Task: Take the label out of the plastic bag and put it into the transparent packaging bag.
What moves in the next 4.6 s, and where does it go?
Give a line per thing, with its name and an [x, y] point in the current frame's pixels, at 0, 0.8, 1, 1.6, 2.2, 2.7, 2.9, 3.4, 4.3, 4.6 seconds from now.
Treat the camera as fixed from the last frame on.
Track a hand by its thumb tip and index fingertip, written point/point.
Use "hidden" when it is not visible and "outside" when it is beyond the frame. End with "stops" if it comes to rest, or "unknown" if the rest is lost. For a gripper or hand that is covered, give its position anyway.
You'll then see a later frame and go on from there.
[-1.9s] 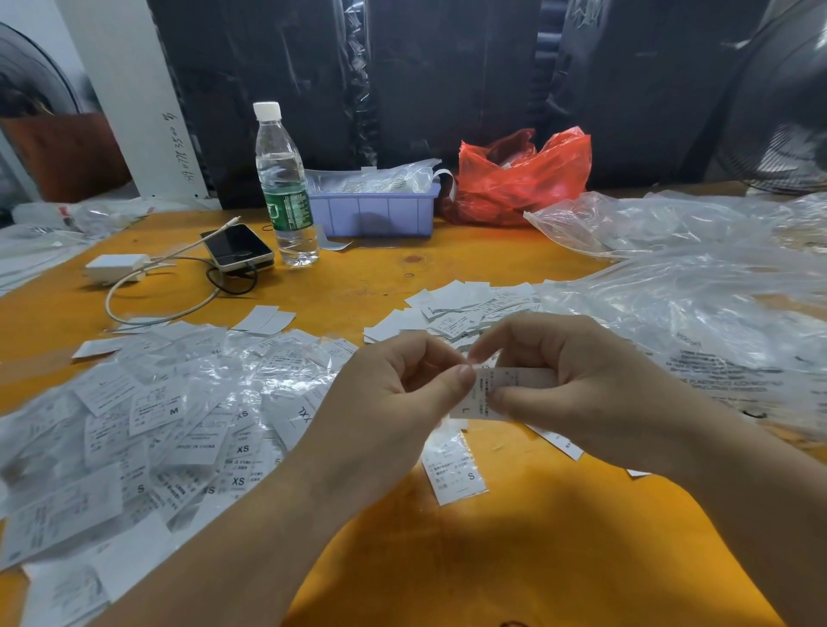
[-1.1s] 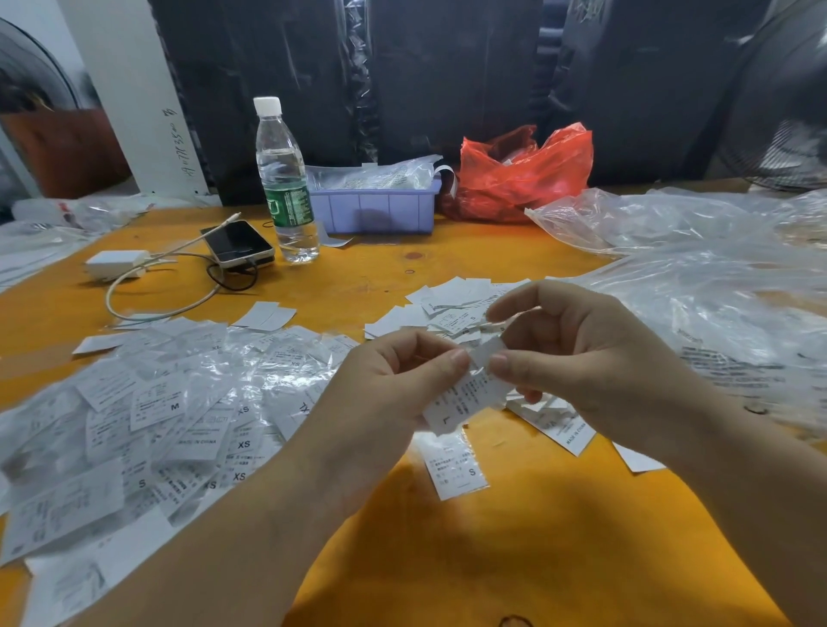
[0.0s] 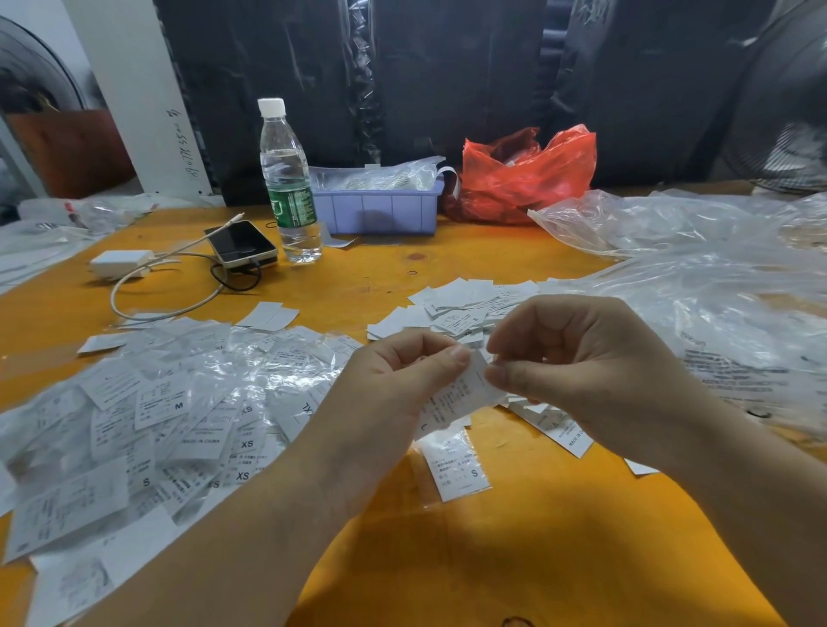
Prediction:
white size L label: [457, 393] [446, 400] [446, 413] hidden hidden hidden hidden hidden hidden hidden
small clear packaging bag: [455, 394] [446, 400] [446, 412] [386, 385] hidden hidden hidden hidden hidden hidden
white size S label: hidden hidden hidden [502, 372] [501, 362] [493, 368] [497, 384] [491, 394] [502, 417] [504, 419]
large clear printed plastic bag: [712, 331] [712, 331] [712, 331] [712, 331] [712, 331] [712, 331] [712, 331] [720, 315] [755, 331] [765, 338]
left hand: [469, 351]/[481, 368] [470, 357]/[479, 364] [464, 364]/[469, 366] [403, 374]/[404, 339] [449, 400]/[470, 401] [478, 388]/[472, 359] [469, 352]/[487, 381] [475, 391]/[479, 400] [487, 410]/[490, 418] [489, 413]/[495, 420]
right hand: [484, 370]/[488, 358] [482, 375]/[484, 374] [482, 375]/[486, 373] [514, 386]/[505, 360] [535, 359]/[509, 344] [503, 341]/[501, 346] [501, 363]/[496, 346] [622, 299]/[616, 303] [637, 357]/[640, 348] [623, 355]/[637, 334]

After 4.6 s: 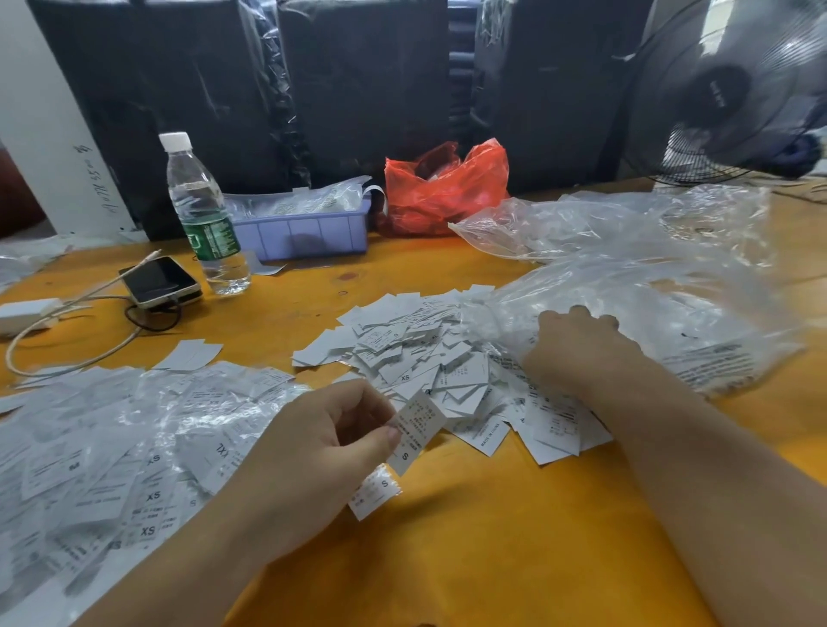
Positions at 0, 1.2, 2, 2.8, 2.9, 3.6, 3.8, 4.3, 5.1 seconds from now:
white size S label: [412, 430] [413, 432] [417, 435] [401, 413] [394, 403] [381, 362] [390, 359] [372, 364] [387, 414]
small clear packaging bag: hidden hidden [538, 295] [404, 361] [397, 359] [363, 369] [349, 376] [365, 397] [369, 396]
large clear printed plastic bag: [640, 323] [637, 318] [635, 322] [583, 331] stops
left hand: [398, 426]/[402, 433] [396, 430]/[403, 429] [400, 431]/[403, 437] [385, 410]/[386, 419] [377, 402]/[377, 408] [350, 346]/[363, 388] [336, 341]/[362, 384] [334, 384]/[374, 375] [358, 364]/[366, 398]
right hand: [533, 352]/[547, 330] [531, 324]/[553, 315] [568, 286]/[557, 269] [411, 336]/[434, 358] [414, 336]/[439, 356] [400, 364]/[406, 369] [398, 374]/[405, 365] [393, 338]/[372, 365] [379, 412]/[378, 409]

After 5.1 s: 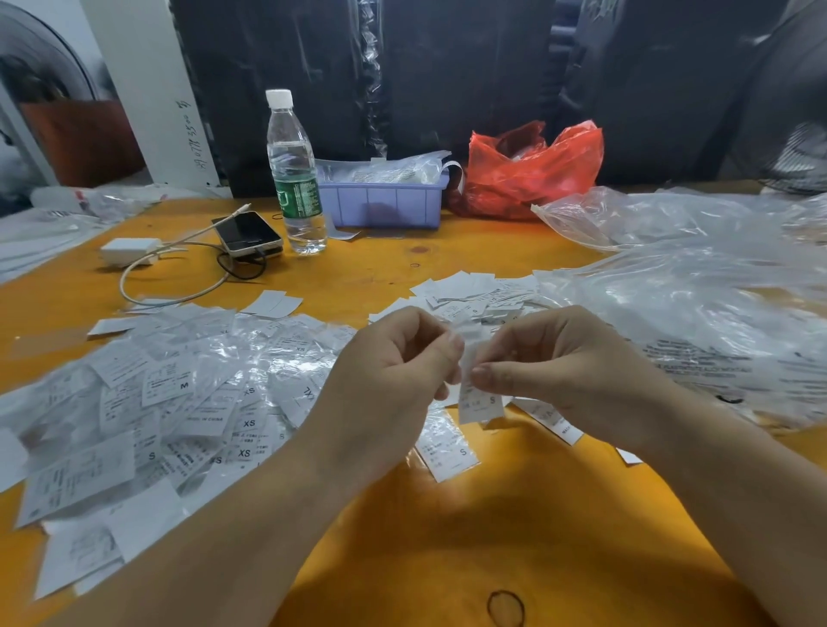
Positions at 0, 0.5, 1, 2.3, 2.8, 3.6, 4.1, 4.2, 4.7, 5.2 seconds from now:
white size S label: [481, 383] [485, 389] [494, 333] [494, 324] [510, 316] [499, 333] [521, 318] [515, 323] [511, 329] [514, 323]
small clear packaging bag: [465, 362] [476, 365] [456, 357] [467, 376] [451, 372] stops
left hand: [459, 329]/[461, 363] [482, 341]/[471, 370] [458, 334]/[459, 355] [486, 361]/[485, 361] [483, 345]/[471, 356] [480, 357]/[468, 361] [476, 361]/[462, 348] [477, 363]/[465, 346] [480, 364]/[470, 348] [482, 366]/[470, 340]
right hand: [476, 379]/[469, 377] [488, 365]/[470, 375] [505, 323]/[493, 329] [489, 347]/[486, 317] [503, 332]/[500, 311] [490, 350]/[482, 338] [502, 333]/[498, 323] [499, 336]/[495, 327] stops

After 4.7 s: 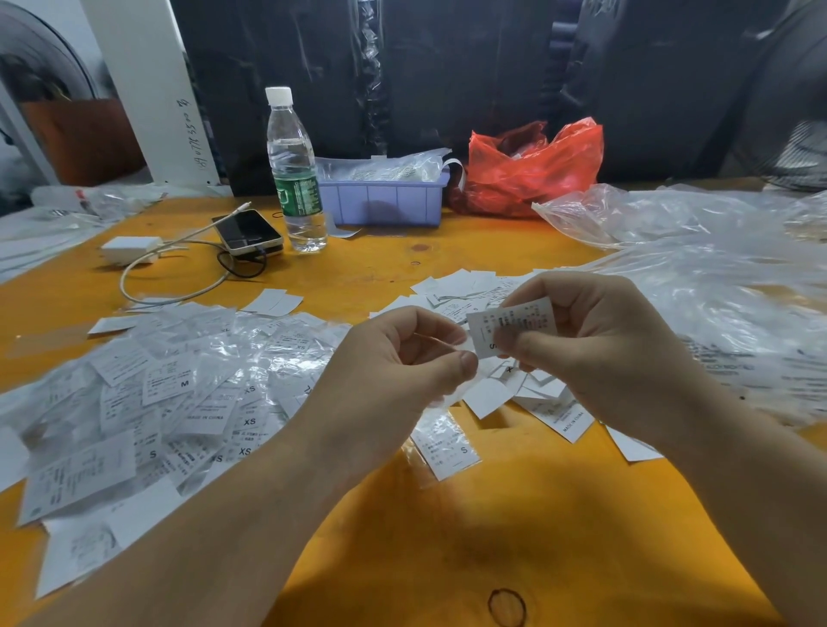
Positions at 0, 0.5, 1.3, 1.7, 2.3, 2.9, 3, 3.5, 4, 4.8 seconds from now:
white size S label: [512, 327] [515, 321] [500, 356] [525, 313] [503, 336] [509, 329] [507, 330] [506, 342] [511, 361] [511, 338]
left hand: [481, 362]/[471, 345] [483, 364]/[471, 338] [479, 360]/[472, 342] [477, 357]/[469, 337] [476, 360]/[467, 337] [476, 364]/[467, 337] [476, 364]/[466, 334] [478, 358]/[466, 325] stops
right hand: [495, 337]/[494, 332] [496, 331]/[495, 326] [485, 374]/[475, 360] [506, 325]/[504, 314] [488, 349]/[482, 340] [492, 342]/[486, 335] [492, 342]/[486, 335] [486, 364]/[483, 350] [488, 377]/[480, 371] [495, 358]/[479, 356]

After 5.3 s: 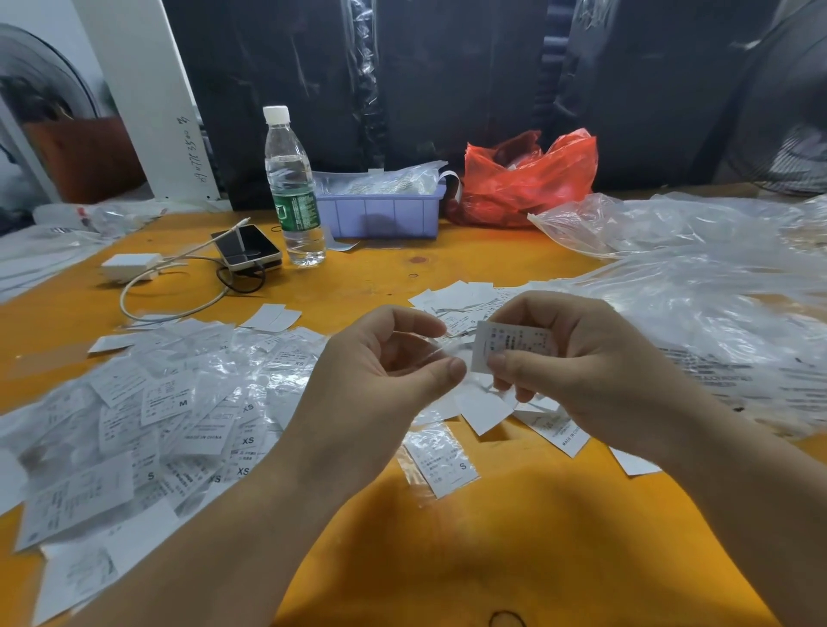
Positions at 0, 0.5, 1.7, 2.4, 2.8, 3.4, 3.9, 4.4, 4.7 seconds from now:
white size S label: [513, 349] [500, 362] [520, 343] [511, 345] [503, 362] [519, 332] [502, 367] [495, 385] [485, 375]
left hand: [476, 364]/[454, 329] [475, 376]/[454, 322] [467, 349]/[464, 350] [461, 345]/[467, 355] [459, 346]/[468, 355] [461, 353]/[462, 351] [467, 355]/[464, 358] [471, 364]/[470, 362] [462, 359]/[454, 354]
right hand: [487, 363]/[483, 345] [478, 376]/[450, 363] [493, 358]/[482, 341] [485, 363]/[471, 334] [483, 386]/[462, 322] [496, 354]/[487, 293] [476, 390]/[461, 324] [474, 397]/[451, 332] [490, 352]/[479, 308]

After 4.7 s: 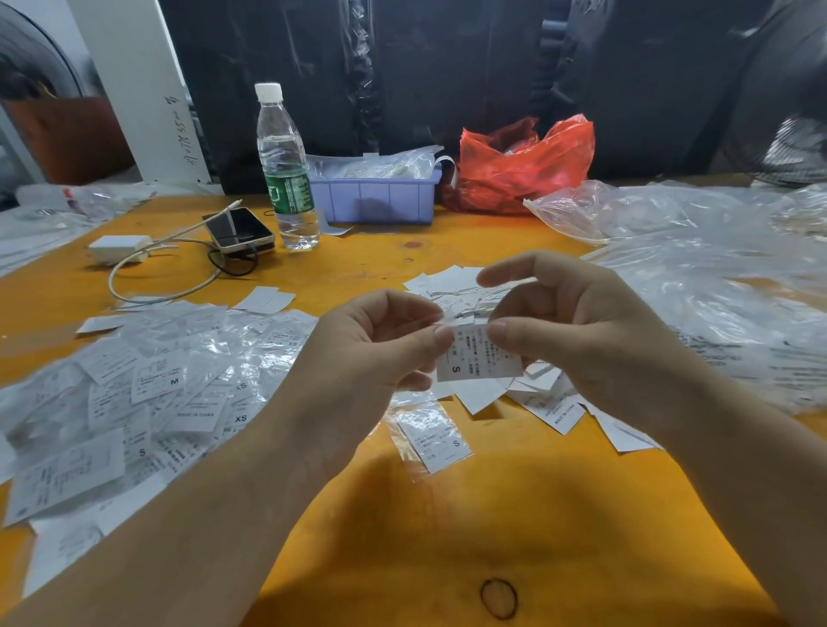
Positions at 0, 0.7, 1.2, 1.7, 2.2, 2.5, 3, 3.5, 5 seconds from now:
white size S label: [479, 352] [465, 370] [480, 356] [514, 339] [515, 304] [501, 306] [492, 318] [496, 332] [468, 344]
left hand: [457, 335]/[449, 330] [470, 358]/[463, 334] [452, 353]/[467, 330] [463, 351]/[454, 319] [467, 358]/[457, 315] [462, 350]/[453, 313] [457, 342]/[446, 308] [465, 351]/[455, 317] [460, 340]/[450, 319]
right hand: [485, 329]/[475, 286] [475, 335]/[465, 306] [502, 327]/[487, 301] [546, 309]/[519, 288] [553, 291]/[537, 264] [527, 298]/[524, 272] [512, 328]/[479, 304] [495, 341]/[490, 337] [496, 338]/[479, 300]

